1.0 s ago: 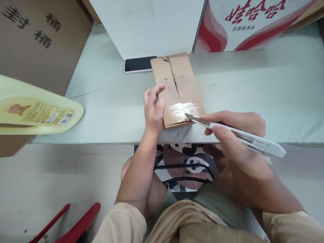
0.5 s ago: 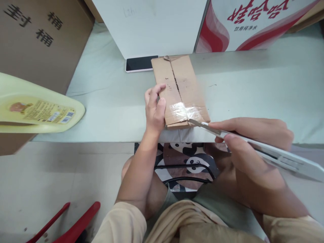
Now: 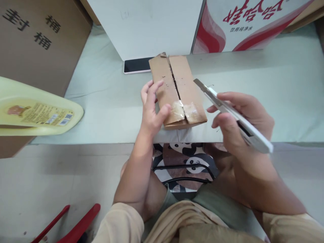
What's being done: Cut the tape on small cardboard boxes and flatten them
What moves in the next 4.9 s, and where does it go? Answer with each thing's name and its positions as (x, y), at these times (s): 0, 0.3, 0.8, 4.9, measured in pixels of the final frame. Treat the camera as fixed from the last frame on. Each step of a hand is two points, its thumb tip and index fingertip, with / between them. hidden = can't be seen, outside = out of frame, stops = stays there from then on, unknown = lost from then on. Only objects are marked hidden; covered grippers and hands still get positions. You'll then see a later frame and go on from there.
small cardboard box with clear tape: (177, 91) (177, 88) (180, 83) (193, 143)
white utility knife: (235, 117) (228, 112) (209, 105) hidden
left hand: (170, 112)/(164, 85) (179, 121)/(168, 83) (170, 109)/(163, 78) (154, 123)/(163, 111)
right hand: (215, 115)/(209, 100) (210, 113)/(208, 99) (186, 119)/(194, 104) (220, 99)/(223, 110)

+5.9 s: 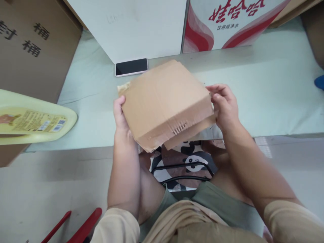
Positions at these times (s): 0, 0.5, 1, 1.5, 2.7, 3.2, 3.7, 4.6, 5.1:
small cardboard box with clear tape: (167, 105) (166, 104) (165, 95) (167, 95) (262, 38) outside outside outside hidden
left hand: (124, 94)/(139, 93) (124, 93)/(137, 90) (121, 94)/(133, 90) (126, 101)/(140, 91) (124, 97)/(143, 88) (134, 94)/(154, 94) (129, 87)/(150, 91) (74, 103)/(106, 100) (56, 110)/(89, 106)
right hand: (211, 94)/(208, 90) (194, 108)/(200, 94) (193, 115)/(192, 114) (171, 126)/(174, 119) (307, 98)/(290, 101) outside (291, 19)/(288, 26) (137, 80)/(132, 69) (140, 77)/(136, 73)

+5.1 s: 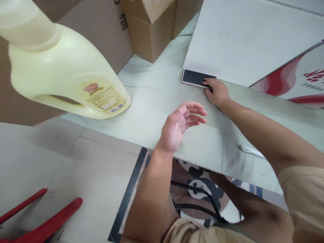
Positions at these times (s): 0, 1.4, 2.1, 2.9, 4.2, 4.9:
small cardboard box with black script: (151, 28) (141, 20) (166, 53) (166, 53) (166, 53) (169, 50)
left hand: (182, 104)/(201, 111) (161, 101)/(169, 107) (152, 100)/(158, 108) (147, 94)/(159, 109) (149, 95)/(162, 108) (150, 96)/(162, 108)
right hand: (205, 89)/(200, 83) (144, 35)/(137, 26) (202, 87)/(202, 79) (204, 90)/(211, 77) (203, 92)/(205, 78) (182, 73)/(179, 64)

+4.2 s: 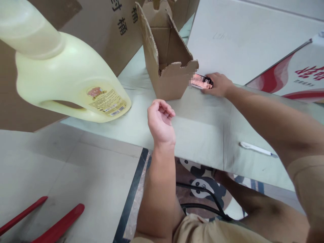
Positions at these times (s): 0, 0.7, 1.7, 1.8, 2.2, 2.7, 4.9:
small cardboard box with black script: (167, 55) (168, 53) (190, 88) (190, 88) (190, 88) (190, 88) outside
left hand: (151, 96)/(164, 109) (152, 98)/(164, 108) (144, 99)/(153, 112) (145, 99)/(153, 112) (146, 101)/(154, 114) (149, 103)/(155, 114) (232, 102)/(226, 101)
right hand: (201, 92)/(203, 79) (181, 75)/(178, 67) (197, 87)/(204, 76) (197, 88)/(204, 76) (197, 88)/(204, 75) (197, 88)/(204, 75) (302, 162)/outside

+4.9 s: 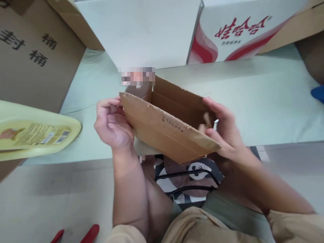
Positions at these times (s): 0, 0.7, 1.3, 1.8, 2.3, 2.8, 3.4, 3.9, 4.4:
white utility knife: (212, 121) (212, 121) (212, 121) (212, 121) (212, 121) (205, 119) (245, 121) (235, 119) (227, 120)
small cardboard box with black script: (167, 122) (181, 133) (157, 109) (183, 82) (177, 107) (178, 104) stops
left hand: (98, 110)/(114, 105) (145, 110)/(147, 103) (109, 111)/(114, 106) (154, 116)/(156, 128) (164, 118)/(158, 106) (162, 114)/(162, 106) (166, 116)/(166, 104) (176, 119)/(169, 103) (180, 117)/(171, 103)
right hand: (204, 132)/(209, 105) (205, 154)/(198, 144) (194, 144)/(176, 126) (202, 139)/(187, 119) (199, 130)/(193, 113) (207, 121)/(203, 119) (235, 122)/(249, 122) (227, 119)/(219, 118) (228, 120)/(217, 118)

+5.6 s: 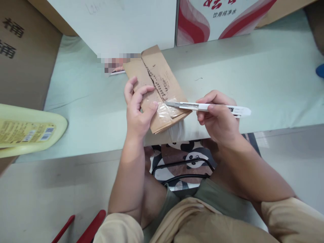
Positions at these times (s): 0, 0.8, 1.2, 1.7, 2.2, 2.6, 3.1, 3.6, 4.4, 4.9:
white utility knife: (209, 108) (211, 109) (213, 110) (212, 113) (211, 115) (229, 91) (194, 105) (191, 96) stops
small cardboard box with black script: (156, 90) (155, 90) (156, 90) (156, 90) (156, 90) (156, 90) (156, 90) (157, 89) (143, 78) (142, 78)
left hand: (158, 108)/(151, 93) (157, 108)/(150, 93) (157, 107)/(150, 93) (156, 104)/(150, 92) (155, 103)/(150, 92) (155, 104)/(150, 92) (155, 103)/(150, 92) (173, 125)/(155, 90) (115, 104)/(105, 96) unknown
right hand: (202, 103)/(199, 108) (203, 107)/(199, 110) (206, 109)/(200, 112) (207, 112)/(200, 114) (206, 112)/(198, 117) (245, 81)/(221, 83) (196, 115)/(189, 101) (184, 117)/(178, 101) (181, 116)/(178, 104) (179, 115)/(175, 106)

